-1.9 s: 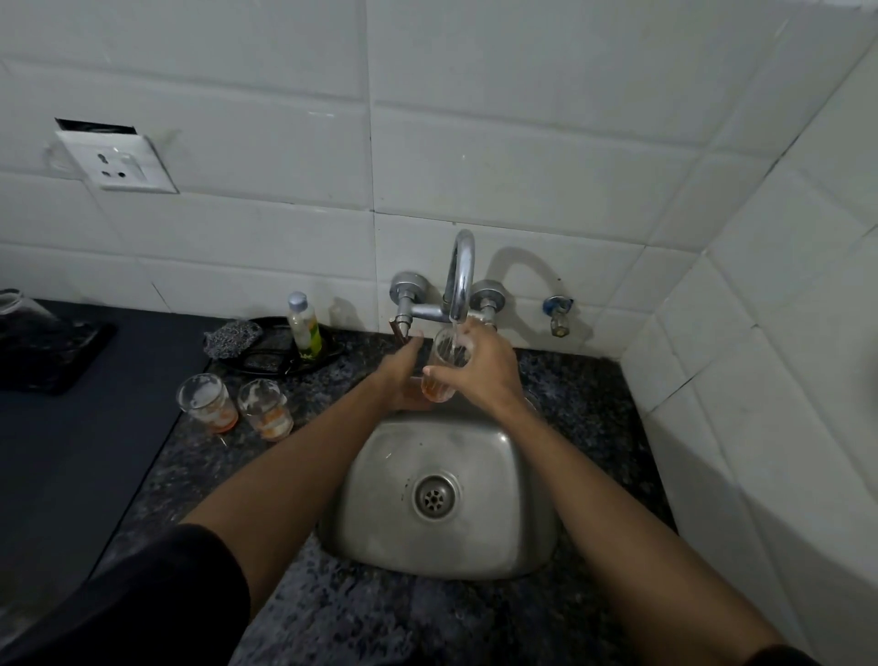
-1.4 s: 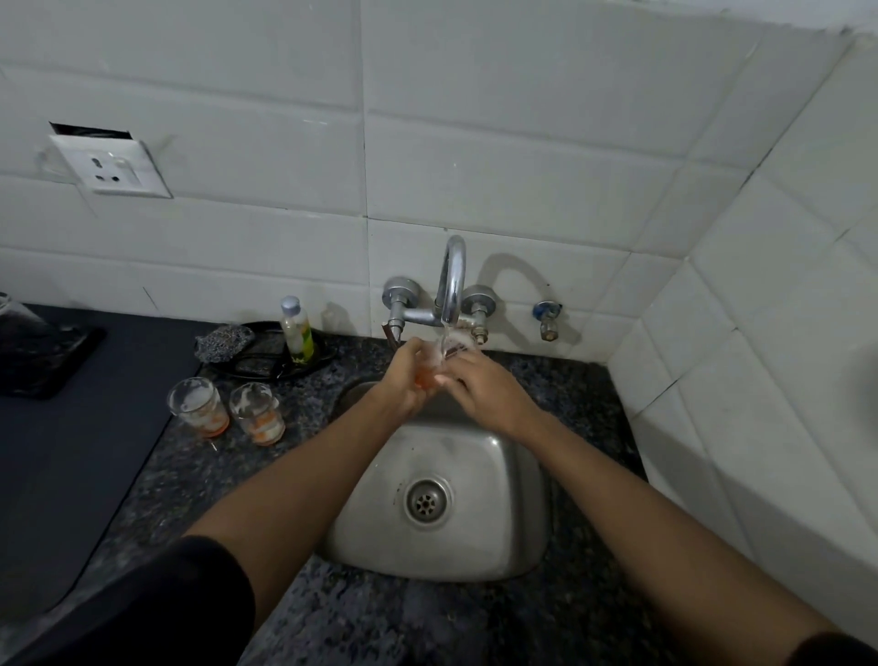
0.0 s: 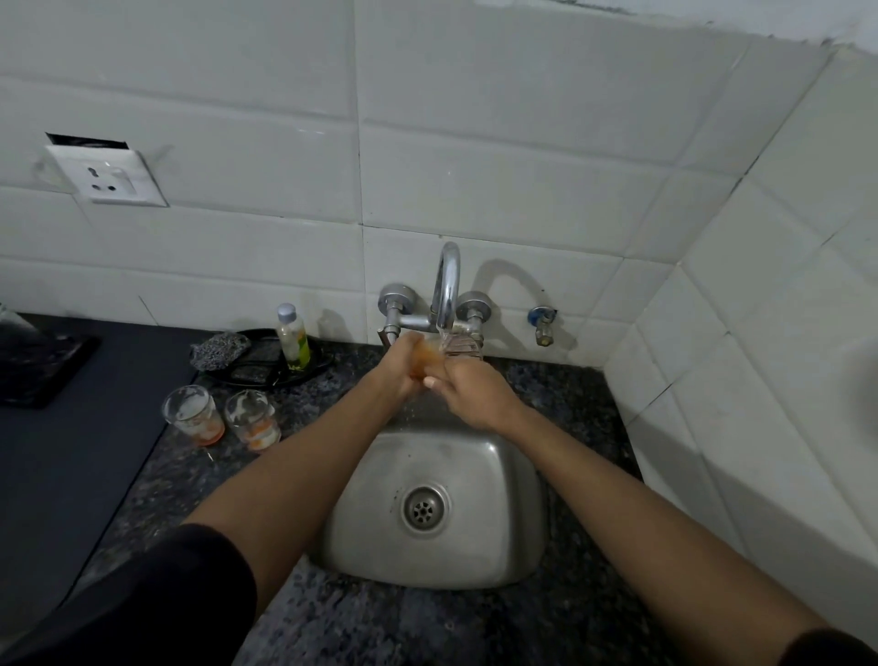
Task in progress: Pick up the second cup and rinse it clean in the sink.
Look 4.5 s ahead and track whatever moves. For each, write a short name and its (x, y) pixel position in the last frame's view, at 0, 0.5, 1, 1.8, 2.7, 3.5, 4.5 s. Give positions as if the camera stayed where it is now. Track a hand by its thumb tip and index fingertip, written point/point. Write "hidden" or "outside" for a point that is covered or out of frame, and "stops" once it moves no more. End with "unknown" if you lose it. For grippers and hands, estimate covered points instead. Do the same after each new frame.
clear ribbed drinking glass: (442, 356) (435, 362) (435, 356) (436, 353) (435, 360) (427, 371) (418, 370)
left hand: (422, 339)/(440, 348) (421, 345)/(443, 355) (424, 341)/(442, 351) (425, 338)/(438, 344) (431, 333)/(451, 346) (421, 348)/(439, 357) (431, 341)/(405, 324)
right hand: (429, 383)/(433, 369) (432, 377)/(431, 360) (434, 379)/(424, 364) (418, 382)/(420, 371) (439, 386)/(421, 374) (425, 367)/(434, 369) (455, 405)/(440, 377)

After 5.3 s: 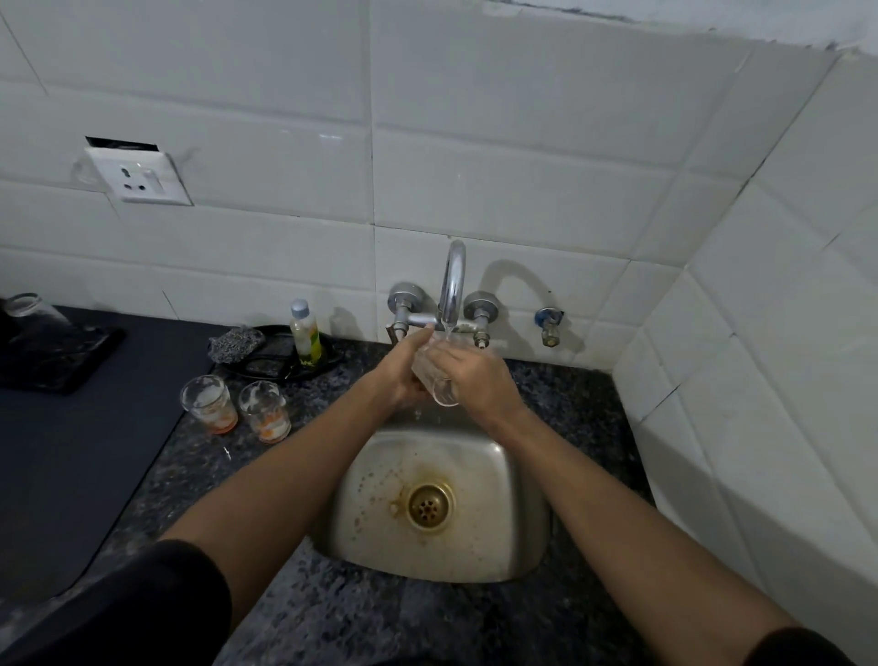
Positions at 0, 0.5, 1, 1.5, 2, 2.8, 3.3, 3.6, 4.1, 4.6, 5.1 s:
clear ribbed drinking glass: (436, 373) (435, 367) (433, 366) (434, 370) (434, 365) (436, 366) (435, 362) (435, 367) (434, 368) (456, 374) (455, 375)
left hand: (432, 326)/(454, 350) (430, 328)/(453, 341) (426, 330)/(452, 343) (440, 332)/(453, 347) (432, 327)/(452, 342) (441, 324)/(458, 344) (438, 329)/(448, 343) (437, 331)/(450, 342) (429, 322)/(430, 337) (445, 344)/(447, 331) (434, 389)/(453, 346)
right hand: (444, 381)/(432, 347) (446, 360)/(437, 342) (441, 359)/(431, 340) (441, 368)/(436, 340) (443, 360)/(435, 337) (447, 366)/(437, 339) (459, 353)/(450, 347) (450, 357)/(445, 338) (435, 403)/(427, 376) (445, 391)/(452, 376) (445, 395)/(454, 367)

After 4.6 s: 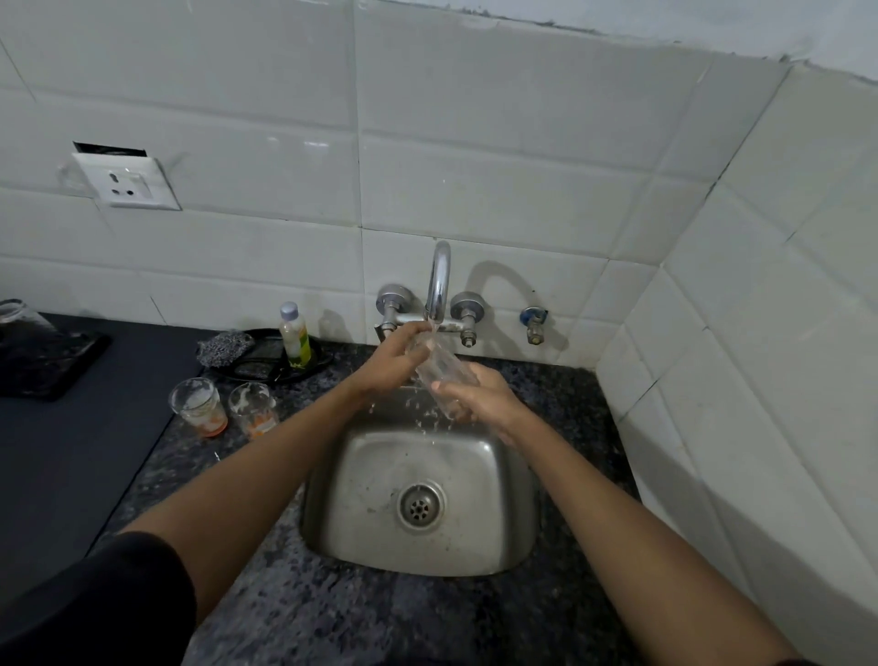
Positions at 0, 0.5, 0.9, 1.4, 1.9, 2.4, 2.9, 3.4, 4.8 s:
clear ribbed drinking glass: (443, 371) (443, 372) (447, 362) (445, 368) (451, 370) (447, 359) (442, 363) (445, 357) (425, 362)
left hand: (433, 342)/(434, 330) (422, 386)/(440, 344) (422, 374)/(444, 334) (419, 370)/(437, 332) (421, 373)/(439, 336) (421, 378)/(432, 345) (424, 370)/(431, 340) (434, 375)/(428, 344) (415, 360)/(434, 360)
right hand: (433, 387)/(439, 374) (433, 391)/(442, 364) (435, 384)/(451, 340) (430, 370)/(448, 347) (435, 373)/(447, 358) (436, 383)/(450, 341) (444, 351)/(454, 347) (437, 379)/(452, 339) (436, 380)/(443, 376)

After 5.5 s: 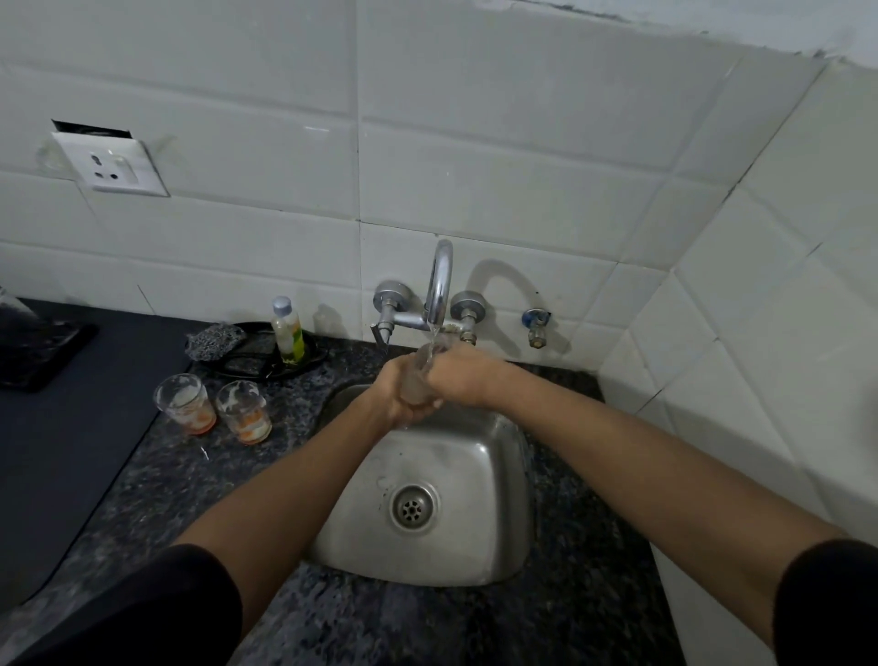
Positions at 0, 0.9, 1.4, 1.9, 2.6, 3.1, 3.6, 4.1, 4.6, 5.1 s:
left hand: (416, 359)/(439, 367) (417, 359)/(435, 355) (405, 360)/(433, 359) (417, 357)/(442, 363) (410, 359)/(434, 369) (419, 357)/(435, 367) (422, 363)/(438, 369) (404, 354)/(398, 365) (425, 353)/(414, 349) (392, 338)/(374, 337)
right hand: (440, 390)/(444, 391) (444, 381)/(440, 383) (417, 391)/(424, 385) (445, 393)/(434, 389) (424, 388)/(424, 386) (431, 395)/(422, 387) (430, 404)/(417, 388) (425, 371)/(449, 393) (408, 416)/(421, 399) (394, 408)/(423, 366)

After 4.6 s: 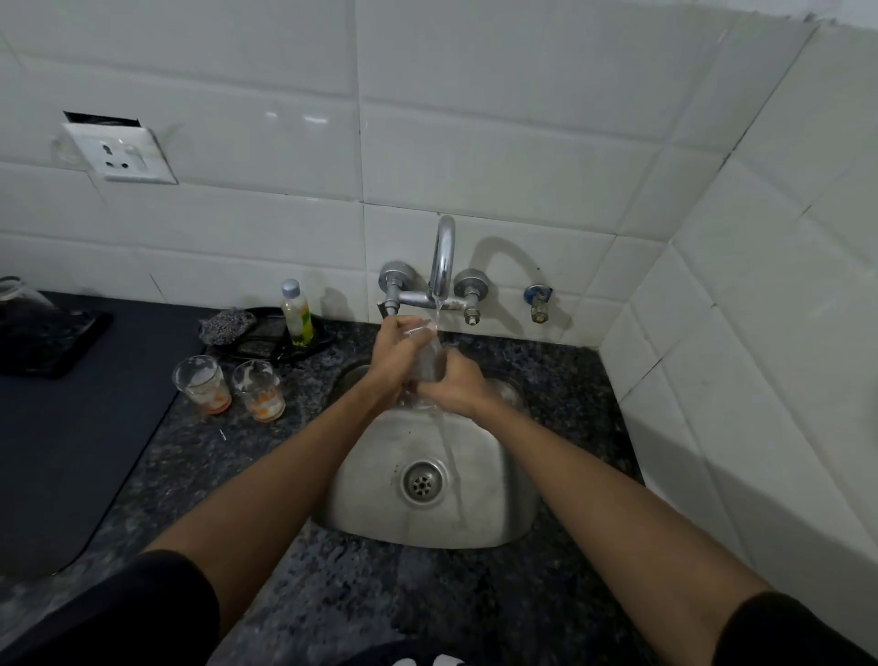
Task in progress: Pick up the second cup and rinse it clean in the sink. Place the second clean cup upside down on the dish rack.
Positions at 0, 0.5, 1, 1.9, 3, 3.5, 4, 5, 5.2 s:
clear ribbed drinking glass: (423, 356) (427, 355) (433, 358) (441, 358) (429, 358) (345, 328) (104, 333) outside outside
left hand: (431, 327)/(420, 324) (398, 315)/(380, 315) (391, 318)/(389, 317) (394, 317)/(389, 315) (394, 344)/(378, 330) (281, 348)/(269, 341) (77, 402)/(49, 412) (6, 398)/outside (5, 397)/outside
right hand: (416, 387)/(428, 371) (403, 379)/(430, 339) (413, 380)/(437, 344) (417, 376)/(444, 346) (406, 381)/(434, 348) (314, 354)/(345, 321) (63, 365)/(98, 320) outside outside

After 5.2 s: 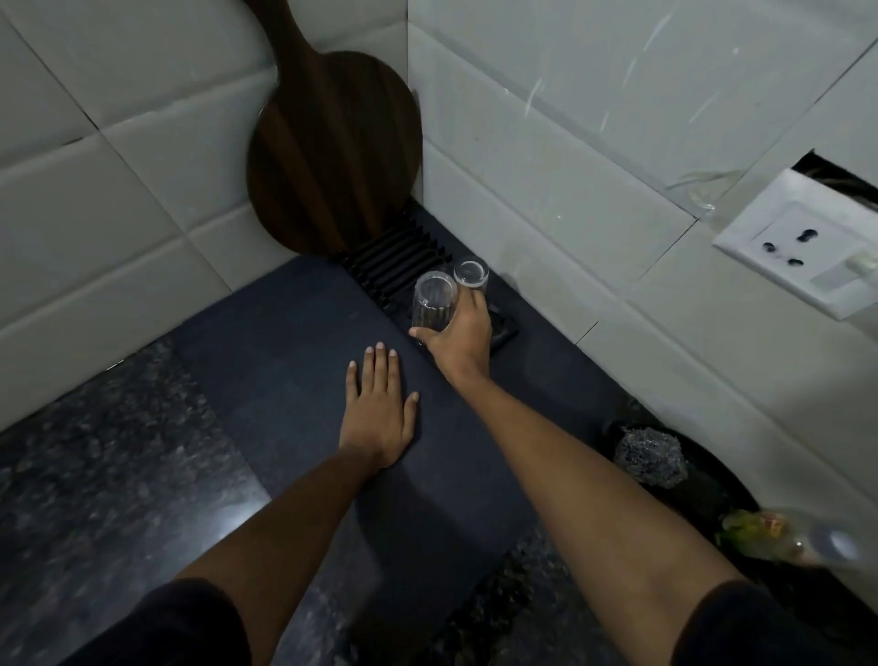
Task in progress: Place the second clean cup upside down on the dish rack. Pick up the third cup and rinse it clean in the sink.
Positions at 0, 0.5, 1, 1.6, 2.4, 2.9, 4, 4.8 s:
clear drinking glass with orange residue: (672, 631) (672, 631) (672, 631) (676, 608) outside outside outside outside
left hand: (412, 390)/(389, 353) (412, 390)/(389, 353) (459, 432)/(443, 395) (564, 597)/(538, 531) outside outside outside outside
right hand: (406, 334)/(451, 285) (411, 333)/(450, 293) (501, 413)/(528, 384) (647, 623)/(686, 572) outside outside outside outside

